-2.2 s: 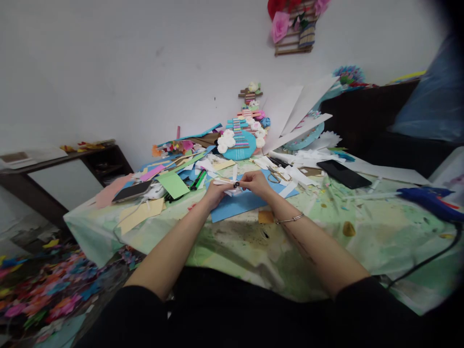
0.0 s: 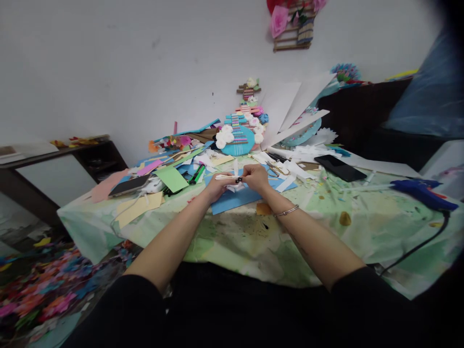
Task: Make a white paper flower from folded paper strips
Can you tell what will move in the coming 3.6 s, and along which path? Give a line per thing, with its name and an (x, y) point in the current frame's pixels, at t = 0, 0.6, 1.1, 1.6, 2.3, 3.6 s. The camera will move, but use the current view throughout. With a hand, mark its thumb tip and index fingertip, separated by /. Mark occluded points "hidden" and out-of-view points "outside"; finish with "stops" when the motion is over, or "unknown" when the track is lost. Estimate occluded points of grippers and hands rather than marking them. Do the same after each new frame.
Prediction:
bunch of folded white paper strips: (231, 183) (232, 181) (244, 163) (240, 168) stops
left hand: (238, 183)/(237, 178) (235, 178)/(236, 174) (242, 146)/(250, 158) (244, 161)/(244, 164) (246, 163)/(246, 166) (246, 161)/(247, 166)
right hand: (243, 178)/(244, 180) (244, 176)/(244, 177) (254, 156)/(257, 159) (247, 165)/(251, 166) stops

